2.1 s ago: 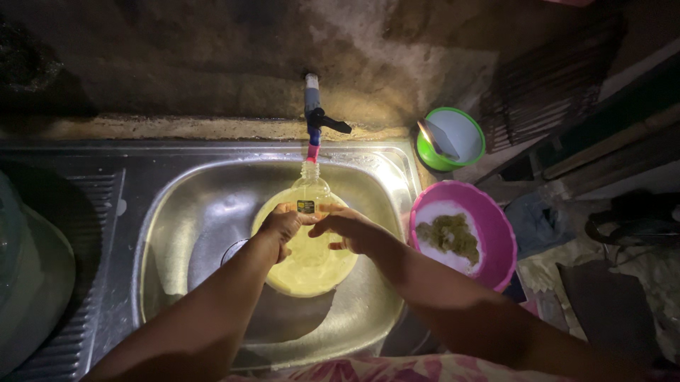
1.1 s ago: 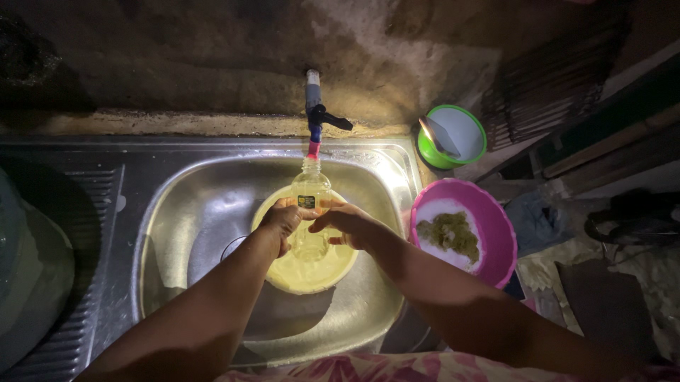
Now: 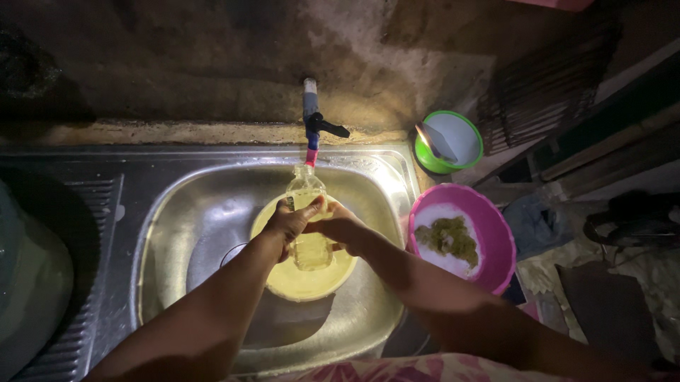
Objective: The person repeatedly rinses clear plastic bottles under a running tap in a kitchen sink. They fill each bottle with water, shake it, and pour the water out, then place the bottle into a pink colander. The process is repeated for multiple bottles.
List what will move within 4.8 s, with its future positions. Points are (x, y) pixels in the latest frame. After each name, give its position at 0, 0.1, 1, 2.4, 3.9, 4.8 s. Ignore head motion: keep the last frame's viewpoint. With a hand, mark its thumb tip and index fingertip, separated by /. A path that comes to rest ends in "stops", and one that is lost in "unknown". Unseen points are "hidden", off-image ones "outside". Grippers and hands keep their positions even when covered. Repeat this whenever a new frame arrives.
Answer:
clear plastic bottle with small dark label: (309, 218) (309, 217) (310, 216) (306, 220) (191, 267) (151, 286)
left hand: (322, 199)/(303, 200) (319, 201)/(305, 200) (322, 205)/(308, 199) (315, 208)/(303, 193) (110, 269)/(176, 256) (76, 295)/(146, 267)
right hand: (299, 229)/(312, 208) (297, 229)/(315, 212) (300, 231)/(318, 211) (309, 219)/(327, 188) (244, 179)/(249, 154) (179, 184)/(198, 120)

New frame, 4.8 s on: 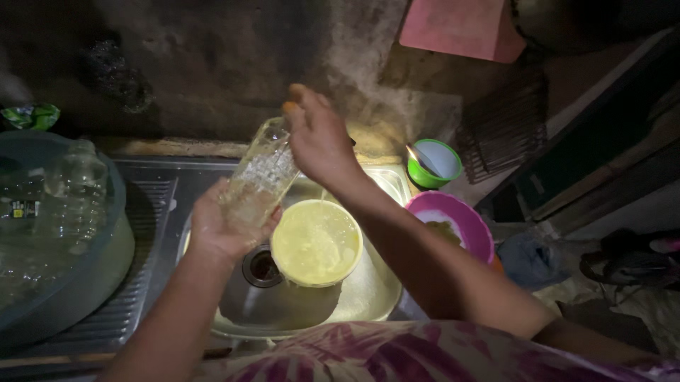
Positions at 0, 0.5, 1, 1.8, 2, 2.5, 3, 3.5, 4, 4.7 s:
clear plastic bottle with small dark label: (262, 175) (260, 149) (266, 155) (278, 156) (283, 149) (252, 161) (266, 163) (269, 194) (267, 164) (272, 166)
left hand: (225, 178)/(254, 175) (230, 89)/(213, 95) (208, 135)/(233, 152) (280, 126)/(266, 95) (277, 116)/(251, 87) (231, 167)/(272, 168) (220, 133)/(215, 150) (243, 203)/(284, 216) (247, 117)/(222, 123) (218, 145)/(226, 158)
right hand: (292, 109)/(297, 88) (327, 158)/(314, 157) (327, 122)/(326, 110) (306, 172)/(290, 171) (325, 148)/(315, 153) (257, 117)/(238, 80) (325, 155)/(319, 146) (278, 117)/(275, 100) (322, 175)/(310, 178) (335, 140)/(328, 144)

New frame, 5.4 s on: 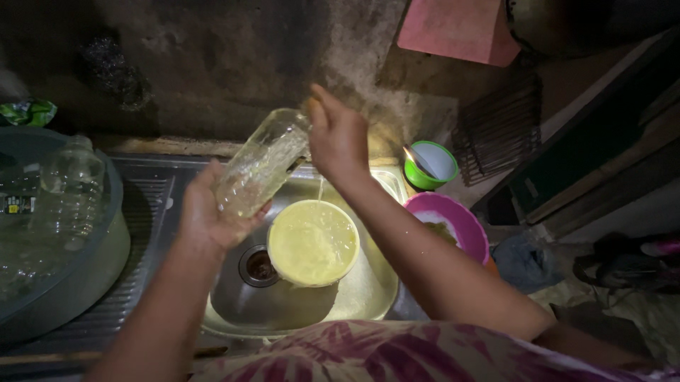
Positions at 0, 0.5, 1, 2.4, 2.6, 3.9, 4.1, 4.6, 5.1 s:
clear plastic bottle with small dark label: (263, 164) (267, 146) (277, 151) (250, 171) (235, 160) (238, 171) (227, 170) (230, 196) (278, 219)
left hand: (216, 164)/(246, 170) (238, 115)/(209, 116) (222, 139)/(242, 151) (239, 181)/(276, 189) (194, 169)/(220, 174) (181, 138)/(167, 146) (169, 134)/(158, 140) (199, 205)/(234, 213) (258, 186)/(281, 220)
right hand: (313, 106)/(315, 88) (326, 159)/(319, 157) (338, 115)/(338, 103) (234, 103)/(220, 77) (266, 91)/(263, 66) (295, 157)/(291, 167) (288, 151)/(280, 159) (245, 121)/(252, 111) (309, 195)/(302, 203)

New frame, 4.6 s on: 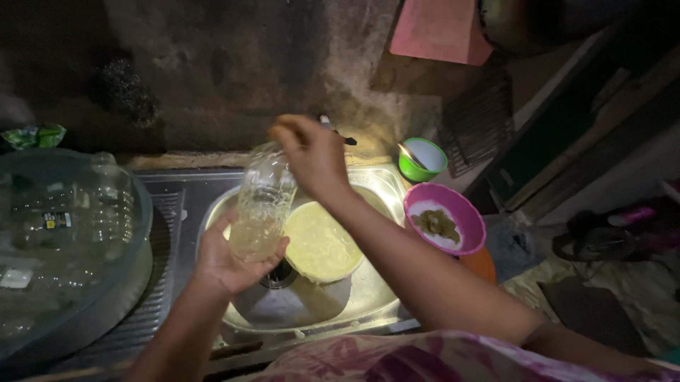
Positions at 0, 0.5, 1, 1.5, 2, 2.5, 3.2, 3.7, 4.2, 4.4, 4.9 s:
clear plastic bottle with small dark label: (262, 202) (301, 221) (322, 217) (334, 193) (336, 188) (340, 192) (341, 191) (338, 207) (339, 207) (340, 202) (337, 217)
left hand: (233, 213)/(262, 218) (290, 191)/(310, 221) (315, 187)/(331, 218) (323, 187)/(331, 198) (325, 163)/(327, 179) (330, 168)/(335, 185) (325, 199)/(327, 205) (341, 194)/(330, 194) (342, 193)/(331, 193) (343, 190)/(336, 188) (326, 193)/(322, 217)
right hand: (277, 132)/(280, 122) (323, 197)/(317, 205) (338, 198)/(329, 207) (340, 178)/(338, 184) (336, 173)/(343, 168) (341, 180)/(344, 177) (349, 169)/(360, 169) (336, 207)/(344, 194) (337, 204)/(347, 192) (337, 200)/(348, 187) (337, 188)/(328, 204)

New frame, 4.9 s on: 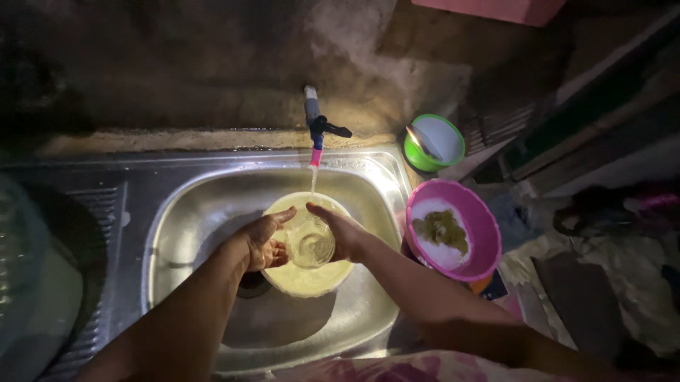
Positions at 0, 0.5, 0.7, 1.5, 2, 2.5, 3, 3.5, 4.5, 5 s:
clear plastic bottle with small dark label: (309, 240) (307, 248) (302, 254) (322, 208) (327, 191) (309, 217) (305, 254) outside outside outside
left hand: (294, 209)/(291, 231) (283, 223)/(284, 255) (274, 229)/(271, 258) (297, 184)/(302, 189) (303, 176)/(313, 180) (277, 185)/(286, 200) (237, 202)/(283, 186) (363, 334)/(390, 250) outside outside
right hand: (309, 206)/(297, 222) (304, 218)/(294, 261) (301, 224)/(290, 263) (352, 210)/(335, 212) (353, 189)/(343, 196) (331, 192)/(331, 212) (355, 192)/(323, 178) (509, 304)/(417, 261) outside outside

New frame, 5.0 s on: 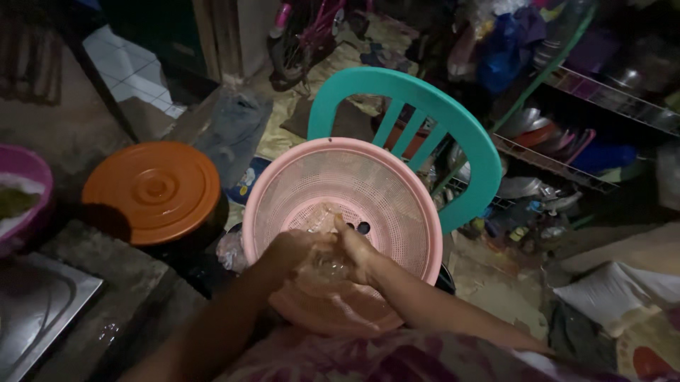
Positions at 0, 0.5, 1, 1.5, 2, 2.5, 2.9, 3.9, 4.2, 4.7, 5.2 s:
clear plastic bottle with small dark label: (324, 260) (298, 255) (253, 272) hidden hidden hidden hidden hidden hidden hidden hidden
left hand: (313, 236)/(319, 243) (301, 232)/(289, 225) (211, 202)/(150, 138) outside unknown
right hand: (339, 214)/(316, 238) (313, 205)/(314, 215) (236, 195)/(250, 120) outside unknown

